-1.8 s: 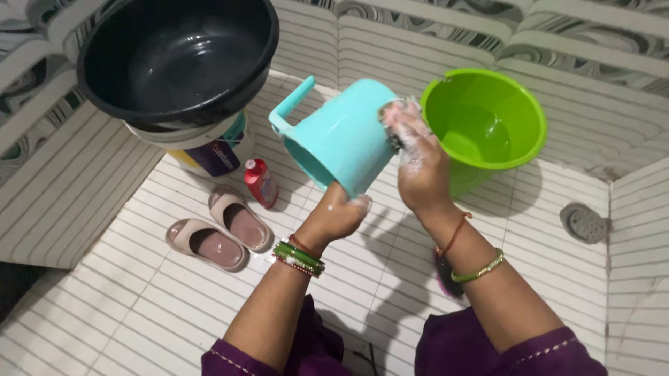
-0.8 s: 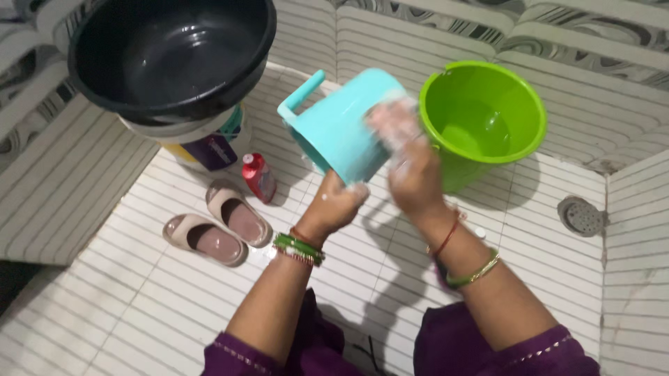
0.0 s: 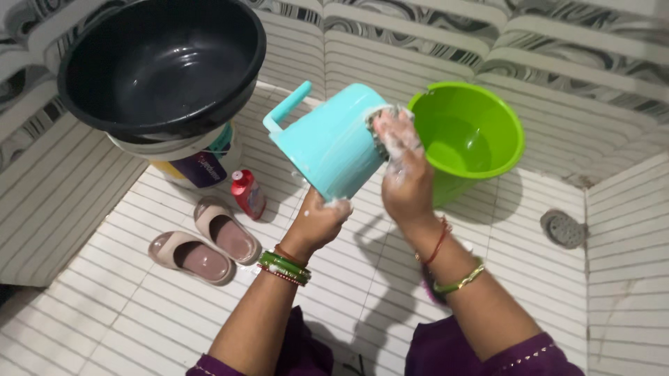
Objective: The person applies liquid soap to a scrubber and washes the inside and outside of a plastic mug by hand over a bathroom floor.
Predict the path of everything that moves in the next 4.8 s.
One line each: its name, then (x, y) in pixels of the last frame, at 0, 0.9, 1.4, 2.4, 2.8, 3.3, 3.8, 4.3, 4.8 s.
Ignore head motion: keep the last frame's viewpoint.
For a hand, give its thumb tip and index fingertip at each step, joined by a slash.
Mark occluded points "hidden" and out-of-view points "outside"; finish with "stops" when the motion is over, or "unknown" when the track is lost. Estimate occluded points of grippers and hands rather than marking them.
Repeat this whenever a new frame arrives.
turquoise plastic mug: (334, 142) (348, 137) (342, 146) (373, 152) (381, 193) (345, 130) (336, 139) (325, 140) (316, 134)
soapy scrubber pad: (383, 127) (343, 170) (354, 169) (347, 161) (384, 136) (333, 163) (393, 124) (356, 170) (343, 172)
left hand: (349, 201)/(345, 166) (353, 205)/(360, 159) (347, 212)/(371, 177) (360, 195)/(349, 196) (361, 194)/(350, 204) (316, 155)/(315, 140) (345, 174)/(338, 158) (363, 204)/(364, 194) (309, 169)/(343, 150)
right hand: (391, 160)/(365, 131) (367, 182)/(341, 156) (368, 185)/(351, 160) (374, 173)/(358, 159) (392, 147)/(385, 137) (349, 182)/(336, 163) (385, 149)/(386, 122) (369, 188)/(359, 173) (360, 195)/(332, 178)

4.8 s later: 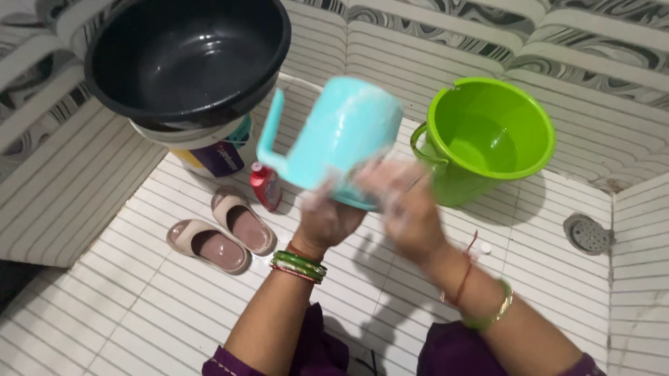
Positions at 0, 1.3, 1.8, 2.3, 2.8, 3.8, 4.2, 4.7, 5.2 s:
turquoise plastic mug: (343, 139) (361, 149) (367, 151) (364, 151) (364, 156) (371, 145) (361, 146) (350, 155) (341, 136)
soapy scrubber pad: (369, 178) (389, 169) (403, 157) (421, 131) (416, 133) (370, 164) (411, 137) (403, 130) (358, 172)
left hand: (335, 173)/(369, 155) (386, 216)/(389, 196) (388, 216)/(392, 177) (376, 214)/(380, 176) (376, 218)/(379, 179) (380, 210)/(383, 171) (368, 202)/(370, 173) (346, 188)/(356, 163) (292, 152)/(329, 132)
right hand: (386, 201)/(358, 184) (387, 190)/(366, 180) (389, 188)/(373, 167) (416, 160)/(402, 127) (415, 165)/(400, 132) (392, 176)/(370, 156) (403, 174)/(378, 153) (402, 169)/(384, 139) (376, 206)/(362, 174)

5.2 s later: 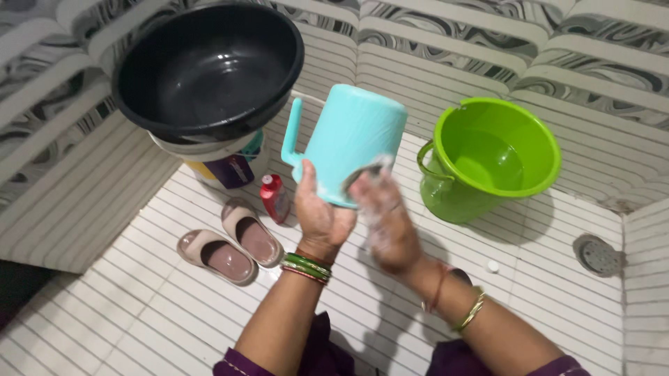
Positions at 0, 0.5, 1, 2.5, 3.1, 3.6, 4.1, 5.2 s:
turquoise plastic mug: (351, 142) (370, 139) (387, 145) (395, 160) (375, 151) (365, 140) (363, 165) (391, 149)
soapy scrubber pad: (366, 178) (381, 176) (379, 182) (387, 180) (381, 162) (367, 170) (418, 147) (386, 173)
left hand: (303, 156)/(340, 138) (386, 213)/(392, 200) (365, 198)/(385, 167) (392, 224)/(398, 177) (369, 212)/(376, 161) (357, 202)/(363, 169) (353, 203)/(357, 185) (349, 168)/(381, 160)
right hand: (382, 212)/(370, 180) (404, 191)/(386, 171) (386, 221)/(368, 214) (385, 217)/(373, 197) (399, 194)/(373, 170) (392, 205)/(366, 171) (417, 174)/(411, 154) (385, 191)/(380, 177)

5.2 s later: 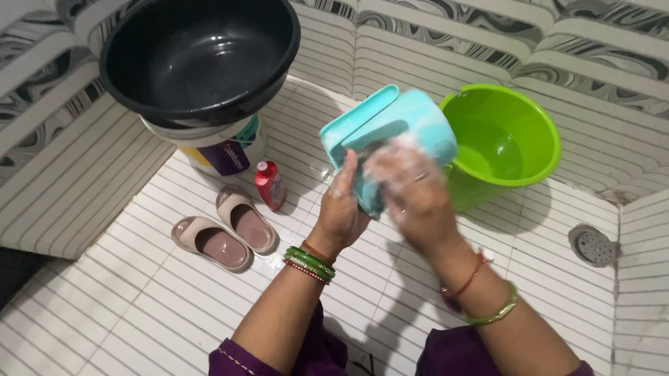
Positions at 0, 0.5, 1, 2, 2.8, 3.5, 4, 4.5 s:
turquoise plastic mug: (392, 136) (394, 131) (385, 153) (401, 167) (390, 151) (365, 147) (361, 143) (380, 156)
soapy scrubber pad: (387, 160) (406, 148) (409, 145) (386, 178) (379, 172) (436, 143) (420, 149) (458, 147)
left hand: (348, 156)/(381, 147) (385, 198)/(391, 181) (394, 219)/(395, 184) (394, 220)/(410, 202) (389, 205)/(390, 169) (374, 207)/(377, 198) (374, 202)/(380, 186) (378, 219)/(385, 212)
right hand: (386, 178)/(380, 164) (395, 180)/(388, 164) (396, 186)/(390, 171) (388, 211)/(378, 193) (391, 195)/(386, 176) (422, 168)/(418, 151) (414, 156)/(412, 145) (454, 144)/(446, 120)

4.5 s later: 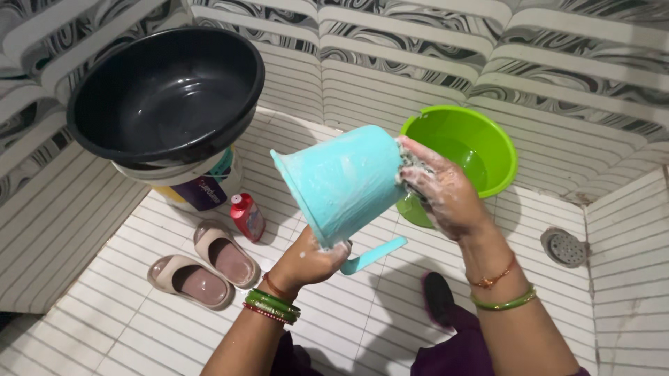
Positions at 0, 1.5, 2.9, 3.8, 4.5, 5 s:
turquoise plastic mug: (343, 183) (345, 188) (346, 184) (338, 200) (355, 172) (346, 178)
soapy scrubber pad: (412, 169) (411, 178) (398, 164) (385, 183) (356, 189) (370, 184)
left hand: (347, 244)/(354, 237) (356, 252)/(376, 221) (350, 244)/(365, 210) (340, 218)/(355, 201) (362, 247)/(378, 211) (349, 239)/(354, 199)
right hand: (408, 167)/(398, 145) (410, 160)/(402, 162) (391, 160)/(391, 146) (383, 174)/(385, 164) (351, 206)/(348, 187) (362, 198)/(358, 177)

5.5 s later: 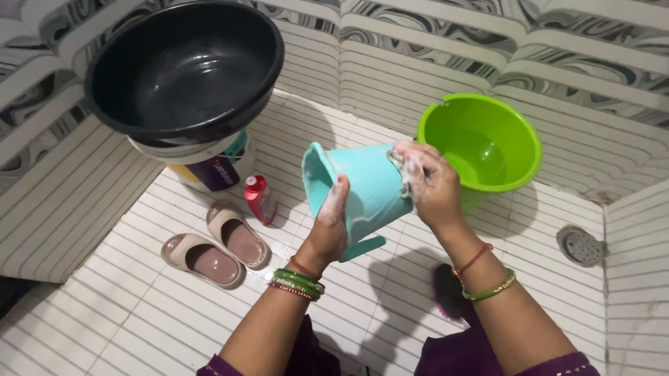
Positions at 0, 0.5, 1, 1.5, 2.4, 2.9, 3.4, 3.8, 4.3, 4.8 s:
turquoise plastic mug: (363, 190) (367, 169) (375, 182) (369, 179) (376, 157) (365, 167) (361, 163) (371, 173) (383, 159) (378, 184)
soapy scrubber pad: (405, 169) (363, 183) (379, 175) (415, 154) (361, 190) (359, 194) (369, 191) (416, 157) (380, 190) (376, 174)
left hand: (348, 187)/(368, 171) (376, 229)/(392, 202) (371, 240)/(394, 213) (370, 236)/(393, 205) (370, 213)/(368, 164) (357, 210)/(365, 186) (363, 217)/(366, 214) (375, 235)/(392, 212) (367, 198)/(370, 167) (383, 235)/(401, 203)
right hand: (408, 159)/(399, 151) (368, 200)/(358, 167) (378, 190)/(368, 164) (412, 147)/(398, 131) (371, 203)/(352, 183) (358, 215)/(348, 188) (366, 207)/(357, 186) (411, 165)/(398, 145) (371, 205)/(363, 186) (375, 190)/(370, 174)

